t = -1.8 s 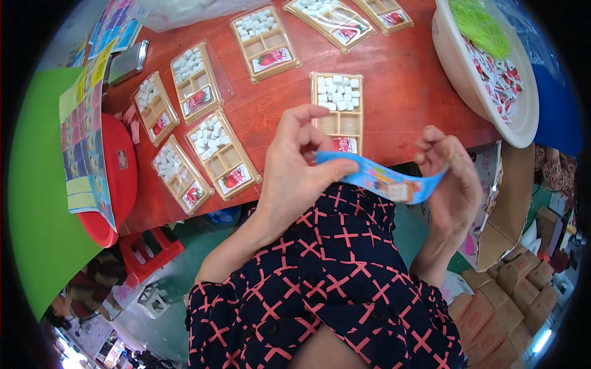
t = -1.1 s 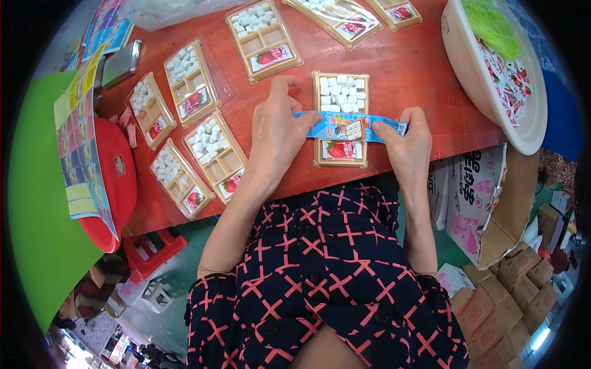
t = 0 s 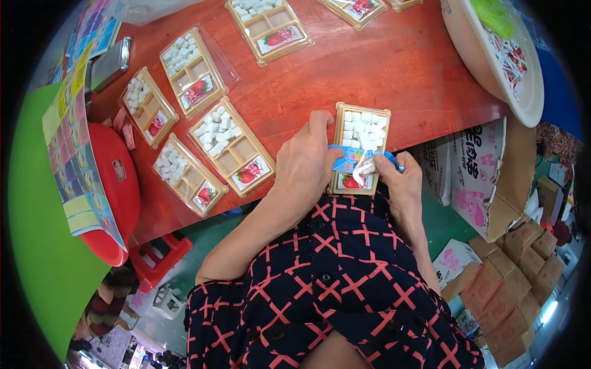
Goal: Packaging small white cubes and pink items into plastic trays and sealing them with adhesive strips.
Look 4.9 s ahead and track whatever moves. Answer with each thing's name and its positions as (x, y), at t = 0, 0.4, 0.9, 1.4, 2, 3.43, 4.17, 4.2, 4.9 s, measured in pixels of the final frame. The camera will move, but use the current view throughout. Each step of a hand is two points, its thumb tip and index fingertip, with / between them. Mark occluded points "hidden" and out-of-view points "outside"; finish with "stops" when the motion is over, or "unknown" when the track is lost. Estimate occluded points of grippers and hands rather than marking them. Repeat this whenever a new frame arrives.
tan plastic tray of white cubes: (359, 149) (379, 144) (362, 190) (366, 175) hidden hidden hidden hidden hidden
blue adhesive label strip: (358, 162) (376, 151) (392, 171) (359, 150) hidden hidden hidden hidden hidden
sheet of colourful labels: (70, 152) (70, 152) (70, 152) (70, 152) (71, 185) (62, 191) (54, 193) (54, 193) (48, 176)
purple adhesive label strip: hidden hidden hidden hidden hidden (42, 204) (34, 215) (33, 215) (20, 211)
purple adhesive label strip: hidden hidden hidden hidden hidden (41, 186) (26, 200) (26, 199) hidden
left hand: (338, 151)/(326, 125) (345, 136)/(335, 127) (334, 170)/(340, 162) (346, 152)/(346, 139) (70, 196)/(54, 199) unknown
right hand: (377, 157)/(392, 169) (395, 149)/(421, 165) (416, 162)/(423, 150) (373, 167)/(363, 136) unknown

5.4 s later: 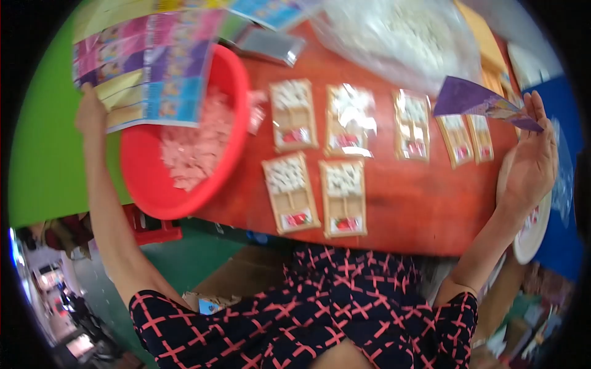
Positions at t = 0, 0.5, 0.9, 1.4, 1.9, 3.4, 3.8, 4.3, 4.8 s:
sheet of colourful labels: (148, 60) (182, 67) stops
tan plastic tray of white cubes: (344, 197) (344, 197) (362, 198) (406, 210) (406, 210) (406, 229) (386, 261) (389, 235) (500, 109)
purple adhesive label strip: (488, 103) (480, 180) (459, 197) (436, 233) (396, 219) (400, 243) (391, 248) (384, 219) (499, 110)
left hand: (95, 96)/(91, 92) (160, 139)/(151, 120) (356, 222)/(364, 194) (420, 225)/(409, 182) (383, 210)/(374, 188) (387, 237)/(389, 228) (382, 248)/(388, 243) (377, 225)/(381, 215) (269, 141)/(255, 116)
right hand: (550, 129)/(538, 101) (521, 211)/(514, 196) (505, 219)/(494, 210) (485, 250)/(473, 244) (419, 221)/(434, 225) (411, 251)/(429, 258) (402, 253)/(406, 251) (397, 252)/(399, 220) (501, 111)/(508, 106)

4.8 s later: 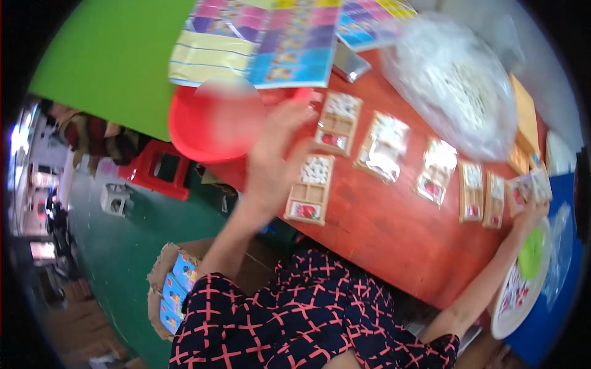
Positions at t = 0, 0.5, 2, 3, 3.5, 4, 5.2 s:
sheet of colourful labels: (259, 32) (260, 41) (295, 86) (249, 57) stops
tan plastic tray of white cubes: (529, 190) hidden (515, 184) stops
tan plastic tray of white cubes: (310, 188) (310, 188) (310, 188) (310, 188) (377, 231) (388, 234) (396, 231)
purple adhesive label strip: hidden (219, 33) (279, 23) (479, 203) (456, 221) (457, 248) (392, 245)
left hand: (314, 141)/(311, 111) (189, 37)/(182, 36) outside/(248, 2) (251, 145)/(255, 130) (366, 238)/(380, 216) (384, 266)/(405, 234) (376, 229)/(374, 205)
right hand: (529, 193)/(537, 190) (497, 128)/(500, 117) outside (506, 234)/(508, 220) (492, 256)/(489, 247) (483, 282)/(481, 279) (414, 254)/(424, 262)

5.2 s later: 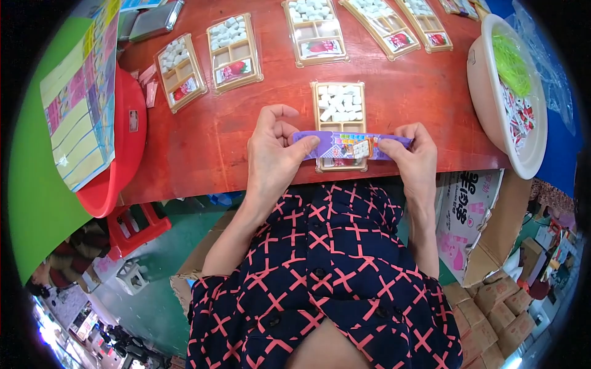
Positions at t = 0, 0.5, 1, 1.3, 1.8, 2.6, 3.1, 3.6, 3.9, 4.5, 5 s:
sheet of colourful labels: (83, 101) (83, 101) (83, 101) (83, 101) (83, 101) (83, 101) (83, 101) (83, 101) (74, 106) (113, 92) (46, 138)
tan plastic tray of white cubes: (340, 126) (341, 130) (366, 170) (374, 169) (362, 153) (346, 196) (364, 73) outside hidden hidden hidden
purple adhesive label strip: (346, 146) (342, 140) (359, 181) (368, 181) (356, 172) (349, 178) (362, 87) hidden hidden hidden hidden
pink adhesive label strip: hidden hidden hidden hidden hidden hidden hidden (53, 109) (49, 120) (85, 96) hidden
left hand: (314, 139)/(294, 115) (311, 137)/(297, 109) (336, 166)/(335, 137) (338, 164)/(330, 149) (342, 169)/(340, 156) (335, 178)/(334, 166) (311, 136)/(301, 111) (223, 131)/(223, 121) (52, 146)/(49, 144) (69, 121)/(64, 132) unknown
right hand: (382, 141)/(402, 143) (368, 131)/(395, 143) (380, 183)/(392, 202) (388, 180)/(400, 200) (373, 178)/(397, 188) (357, 174)/(350, 147) (370, 80)/(380, 54) outside outside outside unknown

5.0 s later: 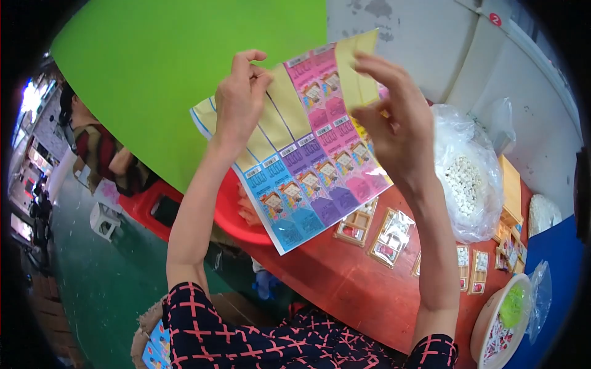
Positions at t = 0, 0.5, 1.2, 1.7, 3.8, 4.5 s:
sheet of colourful labels: (295, 143) (328, 171) (353, 159) (348, 160) (262, 67) (304, 120)
pink adhesive label strip: (309, 95) (363, 120) (385, 116) (372, 125) (489, 221) (439, 318)
left hand: (265, 77)/(259, 60) (335, 73)/(337, 60) (373, 80)/(368, 86) (362, 90)/(358, 93) (269, 60)/(267, 59) (299, 88)/(297, 83)
right hand: (369, 108)/(364, 71) (367, 74)/(362, 70) (380, 85)/(380, 55) (375, 91)/(375, 54) (501, 273)/(508, 258) (474, 339)/(473, 337)

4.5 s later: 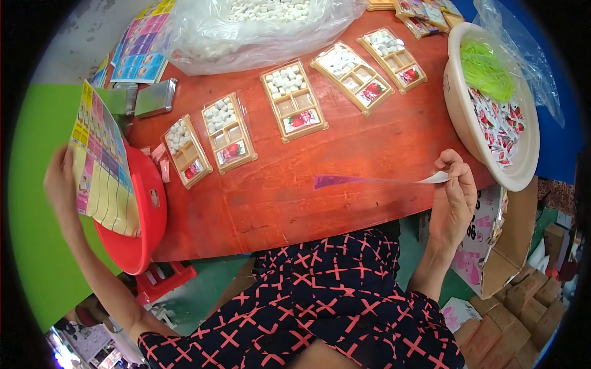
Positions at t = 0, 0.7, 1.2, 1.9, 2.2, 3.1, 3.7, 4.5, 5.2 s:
tan plastic tray of white cubes: (353, 77) (380, 146) (378, 160) (378, 160) (378, 160) (393, 215) (385, 198) (350, 247) (403, 38)
pink adhesive label strip: (379, 180) (405, 237) (381, 205) (381, 167) (377, 166) (389, 225) (378, 214) (349, 231) (400, 47)
left hand: (75, 156)/(73, 152) (383, 141)/(389, 111) (306, 171)/(343, 167) (361, 170)/(350, 153) (356, 170)/(345, 148) (369, 210)/(364, 186) (363, 214)/(361, 203) (343, 226)/(342, 221) (309, 190)/(302, 167)
right hand: (455, 181)/(452, 174) (459, 213)/(454, 212) (438, 192)/(434, 190) (408, 154)/(427, 155) (396, 152)/(418, 151) (407, 224)/(423, 235) (394, 207)/(416, 218) (359, 234)/(354, 214) (408, 41)/(412, 28)

